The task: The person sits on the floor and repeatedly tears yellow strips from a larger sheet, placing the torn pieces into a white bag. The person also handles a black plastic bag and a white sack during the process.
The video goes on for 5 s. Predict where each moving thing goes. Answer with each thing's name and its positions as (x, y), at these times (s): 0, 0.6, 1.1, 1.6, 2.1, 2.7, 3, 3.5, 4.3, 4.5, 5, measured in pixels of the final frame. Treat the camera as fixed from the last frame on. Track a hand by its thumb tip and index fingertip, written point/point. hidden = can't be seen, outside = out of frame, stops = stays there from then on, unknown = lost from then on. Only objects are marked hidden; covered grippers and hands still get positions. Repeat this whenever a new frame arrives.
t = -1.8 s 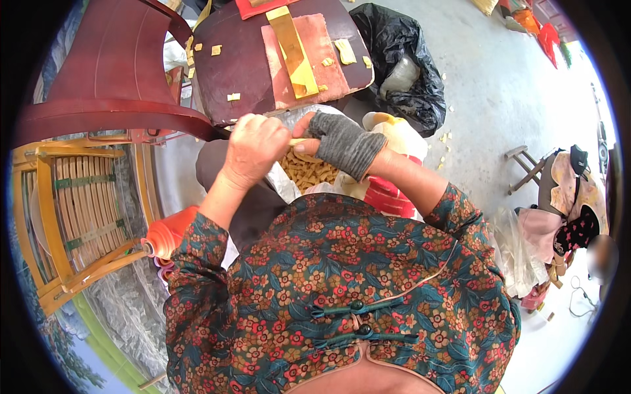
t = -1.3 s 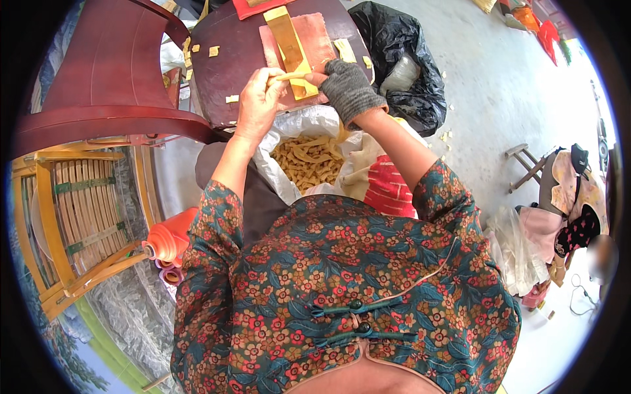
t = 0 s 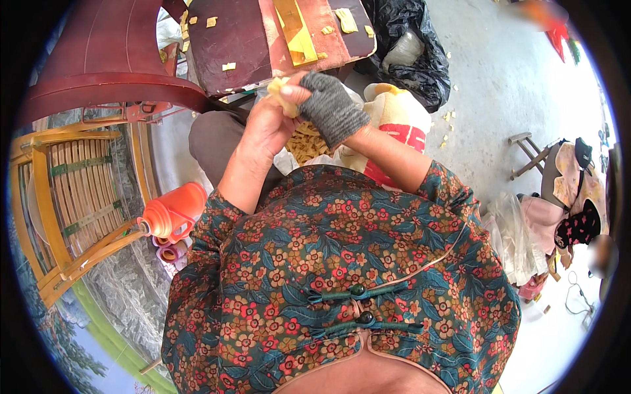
yellow tofu skin strip: (283, 96) (287, 94) (288, 74) (309, 68) (294, 76) (298, 94) (292, 93) (296, 43) (296, 45) (299, 34) (284, 89)
left hand: (293, 83)/(305, 76) (271, 82)/(284, 69) (284, 72)/(287, 62) (298, 72)/(296, 65) (279, 75)/(278, 49) (290, 94)/(295, 79) (296, 83)/(290, 73) (282, 45)/(290, 40) (280, 47)/(278, 44) (290, 72)/(293, 67) (289, 82)/(308, 83)
right hand: (284, 88)/(284, 102) (286, 75)/(282, 95) (296, 75)/(298, 78) (314, 49)/(310, 65) (310, 63)/(319, 75) (295, 86)/(300, 99) (286, 103)/(293, 104) (311, 54)/(312, 48) (319, 47)/(319, 43) (304, 43)/(306, 39) (287, 83)/(283, 87)

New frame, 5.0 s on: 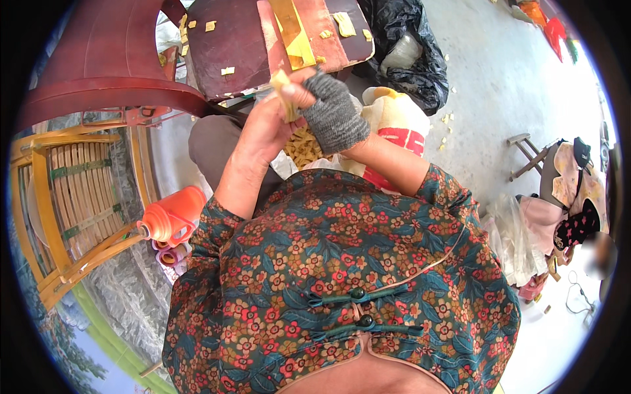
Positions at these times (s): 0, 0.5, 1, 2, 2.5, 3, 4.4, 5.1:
yellow tofu skin strip: (284, 94) (267, 104) (231, 104) (256, 102) (285, 138) (282, 114) (302, 46) (294, 99)
left hand: (289, 86)/(308, 87) (252, 88)/(253, 80) (224, 110)/(233, 97) (221, 113)/(225, 107) (286, 144)/(283, 119) (277, 100)/(274, 93) (290, 77)/(284, 71) (308, 119)/(313, 98)
right hand: (287, 87)/(283, 92) (265, 81)/(269, 99) (234, 105)/(241, 88) (306, 52)/(294, 80) (284, 134)/(294, 134) (286, 125)/(291, 115) (311, 63)/(310, 53) (301, 94)/(304, 94)

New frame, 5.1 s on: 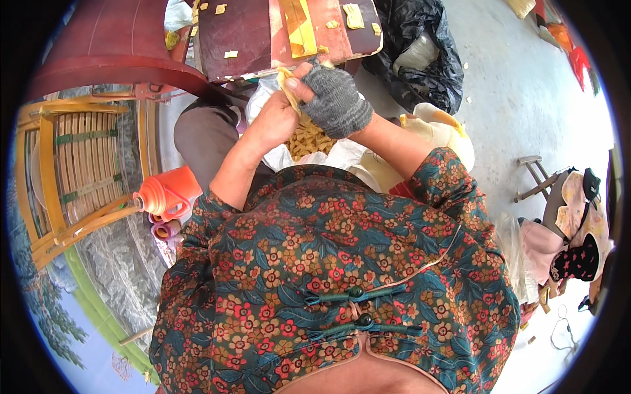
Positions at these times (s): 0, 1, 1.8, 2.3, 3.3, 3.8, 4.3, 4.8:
yellow tofu skin strip: (288, 87) (276, 69) (285, 62) (266, 85) (293, 22) (302, 35) (397, 24) (464, 52)
small yellow tofu skin knot: hidden hidden hidden hidden hidden hidden (285, 57) (297, 103)
left hand: (302, 108)/(310, 87) (271, 61)/(279, 57) (281, 74)/(272, 44) (269, 78)/(264, 71) (279, 21)/(282, 21) (284, 33)/(279, 33) (272, 50)/(280, 46) (296, 95)/(305, 96)
right hand: (292, 81)/(298, 82) (285, 65)/(283, 75) (301, 53)/(307, 61) (273, 95)/(278, 85) (305, 18)/(312, 23) (316, 26)/(325, 27) (395, 14)/(399, 12) (462, 47)/(459, 45)

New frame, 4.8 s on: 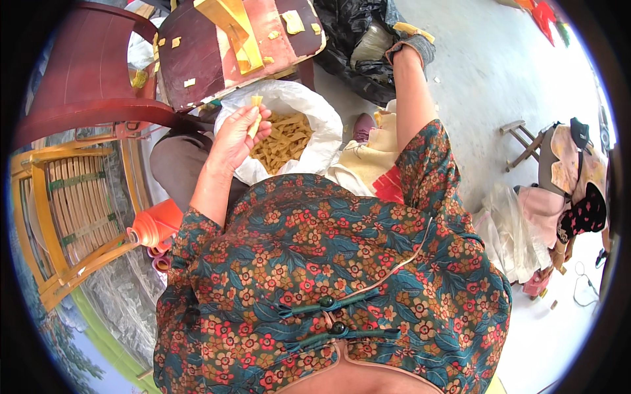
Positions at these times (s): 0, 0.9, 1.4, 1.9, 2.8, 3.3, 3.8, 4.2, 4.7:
long yellow tofu skin strip: hidden hidden hidden hidden (187, 102) (190, 113) (182, 99) (252, 100) (249, 133)
left hand: (253, 108)/(262, 108) (275, 149)/(272, 152) (281, 178)/(285, 169) (297, 166)/(292, 172) (90, 90)/(103, 106) unknown
right hand: (410, 25)/(407, 25) outside outside (319, 12)/(316, 12) (276, 148)/(258, 129) (272, 170)/(260, 148) (252, 117)/(255, 111) (254, 70)/(245, 63) (252, 137)/(249, 138)

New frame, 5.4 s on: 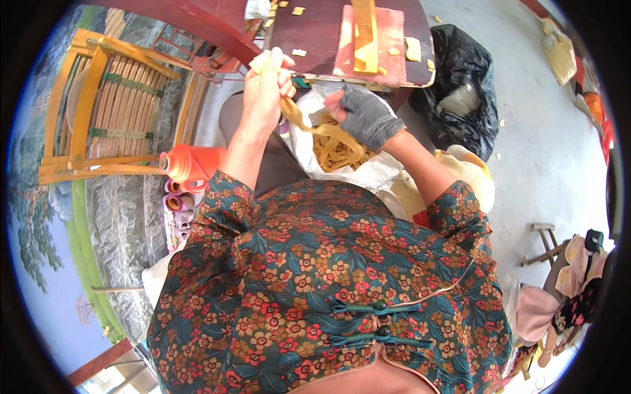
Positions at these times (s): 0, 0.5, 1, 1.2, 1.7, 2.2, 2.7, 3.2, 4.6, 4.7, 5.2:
long yellow tofu skin strip: (294, 113) (350, 95) (348, 79) (358, 74) (360, 79) (337, 94) (349, 90) (341, 88) (343, 89) (349, 107) (347, 77)
left hand: (270, 50)/(287, 64) (357, 65)/(363, 55) (365, 69)/(358, 48) (355, 69)/(358, 56) (342, 81)/(355, 92) (332, 72)/(349, 76) (347, 89)/(349, 82) (340, 80)/(344, 71) (341, 93)/(346, 67) (342, 103)/(357, 83) (337, 75)/(342, 66)
right hand: (338, 114)/(334, 103) (348, 85)/(355, 69) (351, 83)/(356, 66) (356, 75)/(355, 65) (362, 85)/(353, 70) (341, 95)/(337, 88) (362, 71)/(357, 75) (346, 86)/(344, 93) (354, 89)/(360, 94) (345, 99)/(351, 108) (347, 89)/(352, 85)

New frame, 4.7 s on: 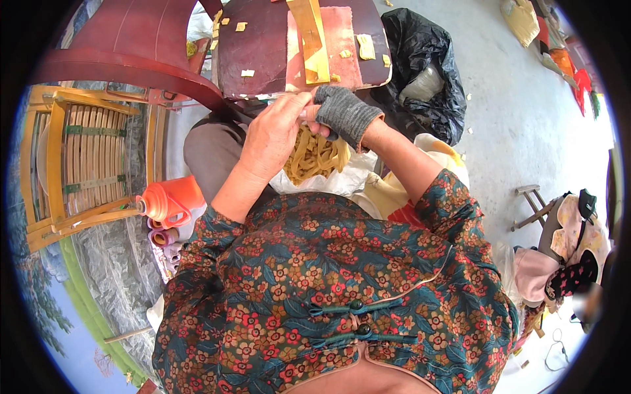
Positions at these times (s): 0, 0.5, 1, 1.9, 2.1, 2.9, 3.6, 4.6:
long yellow tofu skin strip: (304, 118) (298, 89) (313, 46) (312, 39) (309, 37) (280, 118) (302, 104) (298, 77)
left hand: (297, 116)/(307, 94) (289, 88)/(292, 79) (300, 46)/(303, 46) (295, 44)/(293, 40) (296, 44)/(295, 41) (290, 103)/(302, 95) (291, 97)/(293, 84) (301, 89)/(300, 82)
right hand: (298, 111)/(306, 119) (299, 102)/(304, 96) (323, 50)/(334, 47) (327, 42)/(335, 42) (325, 43)/(332, 45) (292, 124)/(286, 126) (300, 84)/(295, 97) (306, 72)/(302, 82)

